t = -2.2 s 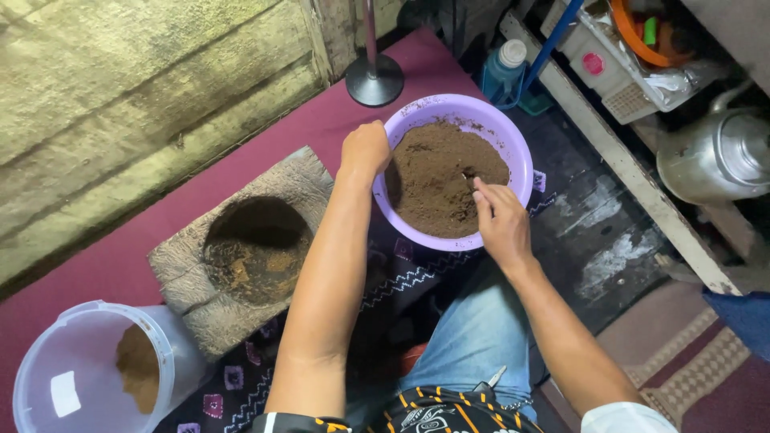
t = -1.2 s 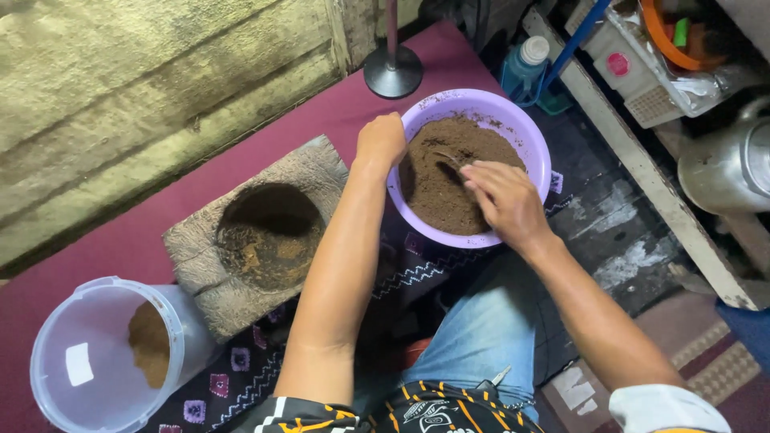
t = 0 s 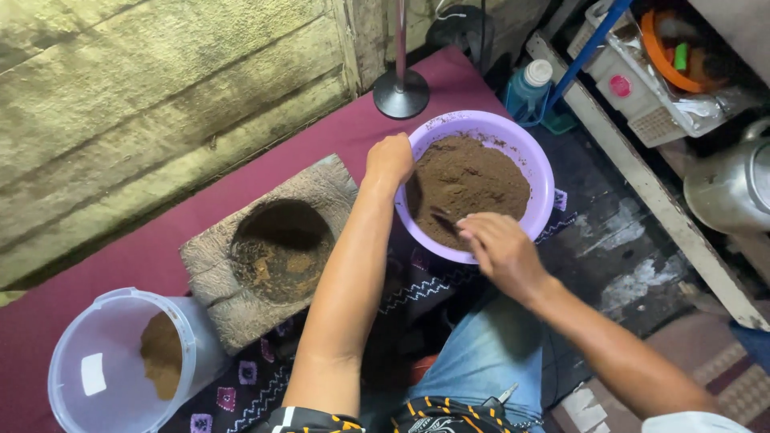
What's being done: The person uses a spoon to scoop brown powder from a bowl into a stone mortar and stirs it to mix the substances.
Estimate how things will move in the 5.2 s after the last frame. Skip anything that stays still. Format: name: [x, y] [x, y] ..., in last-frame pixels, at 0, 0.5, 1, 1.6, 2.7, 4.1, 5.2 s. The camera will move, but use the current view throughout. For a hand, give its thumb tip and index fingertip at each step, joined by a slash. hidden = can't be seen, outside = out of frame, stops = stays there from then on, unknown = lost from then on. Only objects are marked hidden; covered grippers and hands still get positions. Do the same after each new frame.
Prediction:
metal spoon: [452, 224] [486, 192] [461, 218] [494, 195] [481, 200] [487, 228] hidden
left hand: [403, 154]/[403, 148] [403, 156]/[402, 147] [402, 158]/[403, 149] [402, 157]/[403, 149] [437, 168]/[442, 153] [463, 249]/[476, 221] [500, 348]/[495, 295]
right hand: [464, 235]/[459, 227] [498, 204]/[495, 202] [472, 230]/[471, 226] [514, 206]/[509, 203] [495, 209]/[493, 208] [512, 224]/[507, 224] [499, 272]/[430, 236]

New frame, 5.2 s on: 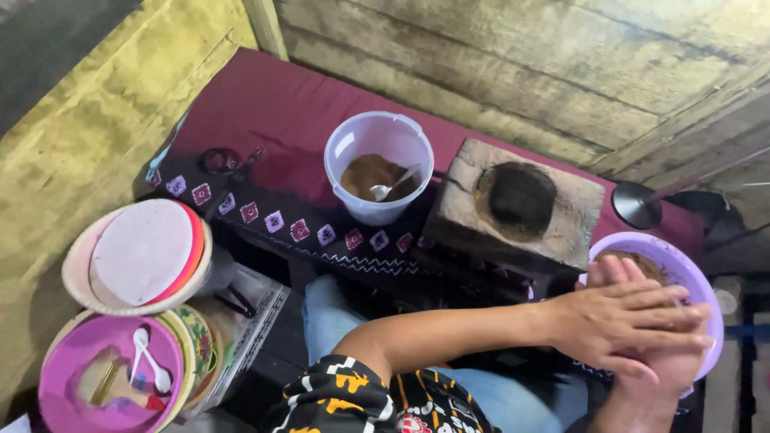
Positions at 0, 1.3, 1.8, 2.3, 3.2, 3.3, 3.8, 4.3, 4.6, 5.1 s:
metal spoon: [395, 184] [395, 184] [386, 177] [384, 162] [370, 153] [370, 153] [372, 149] [384, 143] [403, 140] [493, 159]
left hand: [650, 381]/[699, 344] [374, 299]/[383, 285] [352, 124]/[345, 106] [347, 138]/[351, 113] [340, 133]/[348, 112] [343, 134]/[348, 112] [343, 133]/[348, 112] [352, 124]/[350, 114] [361, 131]/[370, 114] [428, 148]/[444, 134]
right hand: [768, 320]/[704, 268] [597, 350]/[571, 334] [402, 162]/[406, 164] [390, 163]/[397, 160] [374, 155]/[375, 152] [366, 157]/[367, 154] [372, 140]/[371, 143] [401, 127]/[394, 133] [424, 121]/[420, 134] [532, 143]/[519, 147]

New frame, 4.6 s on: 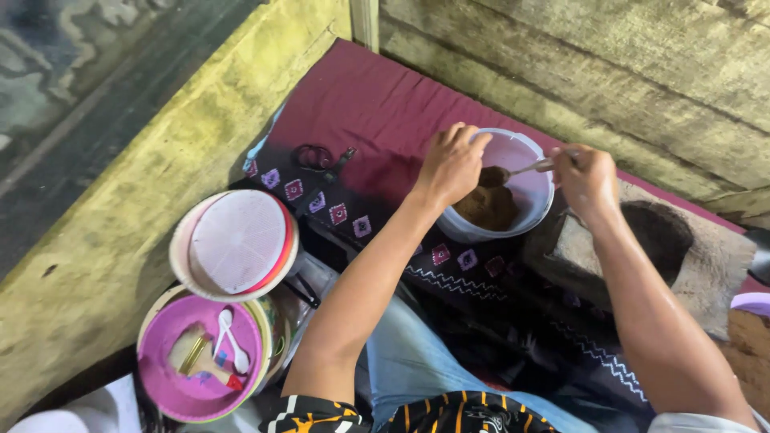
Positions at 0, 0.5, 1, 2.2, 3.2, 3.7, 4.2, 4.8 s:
metal spoon: [525, 170] [643, 210] [716, 263] [736, 259] [492, 166] [513, 164] [542, 160] [731, 213]
left hand: [477, 154]/[489, 136] [568, 190]/[589, 175] [621, 221]/[651, 209] [609, 198]/[642, 182] [477, 160]/[491, 136] [488, 151]/[499, 133] [490, 130]/[496, 135] [618, 169]/[636, 191]
right hand: [556, 153]/[546, 166] [696, 199]/[675, 200] [756, 259]/[740, 252] outside [499, 179]/[501, 175] [496, 183]/[495, 180] [570, 138]/[566, 162] outside/[763, 202]

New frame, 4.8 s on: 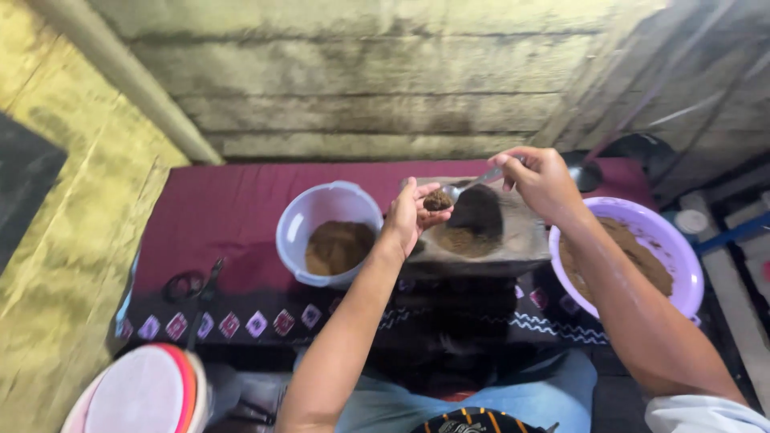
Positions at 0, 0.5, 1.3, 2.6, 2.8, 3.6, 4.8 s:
metal spoon: [470, 184] [493, 228] [371, 213] [319, 227] [329, 215] [492, 198] [345, 226]
left hand: [410, 180]/[438, 187] [469, 189]/[463, 200] [317, 202]/[321, 194] [269, 219]/[278, 205] [268, 221]/[278, 209] [448, 189]/[454, 185] [328, 237]/[330, 227]
right hand: [500, 159]/[490, 164] [508, 229]/[500, 226] [405, 200]/[396, 200] [329, 207]/[330, 213] [341, 193]/[343, 200] [525, 188]/[513, 186] [352, 214]/[355, 212]

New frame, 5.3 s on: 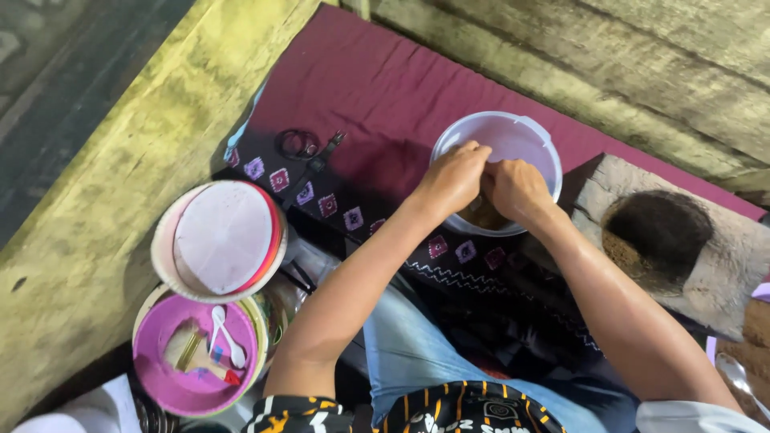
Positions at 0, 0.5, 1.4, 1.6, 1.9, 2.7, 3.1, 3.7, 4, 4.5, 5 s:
metal spoon: [504, 176] [505, 172] [676, 225] [634, 240] [686, 237] [502, 177] [500, 191] stops
left hand: [471, 170]/[482, 163] [472, 147]/[478, 132] [659, 199]/[665, 184] [669, 214]/[676, 196] [648, 212]/[658, 195] [473, 246]/[483, 227] [558, 299]/[566, 276] [586, 357]/[591, 344] [658, 389]/[657, 348] [578, 395]/[595, 365] [519, 310]/[524, 289]
right hand: [483, 180]/[488, 182] [540, 158]/[528, 161] outside/[758, 232] [693, 269]/[686, 262] outside [535, 166]/[532, 162] [673, 367]/[664, 343] [619, 379]/[627, 358] [647, 402]/[670, 357] [637, 392]/[584, 356] [581, 410]/[584, 393]

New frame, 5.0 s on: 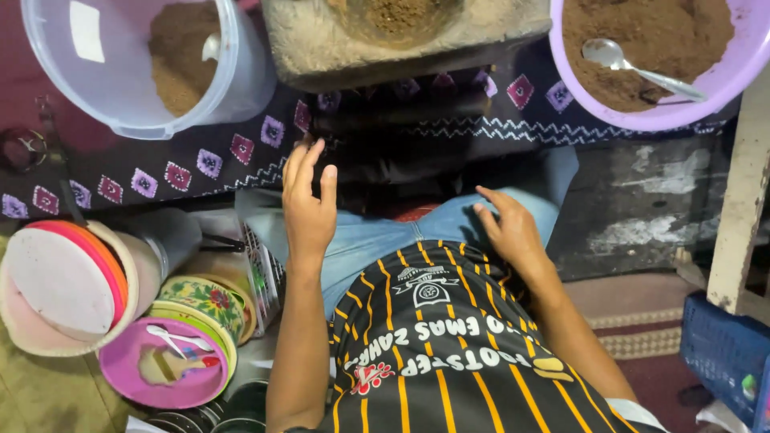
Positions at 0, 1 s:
left hand: [331, 170]/[321, 143] [341, 136]/[335, 115]
right hand: [478, 208]/[478, 189] [409, 129]/[399, 102]

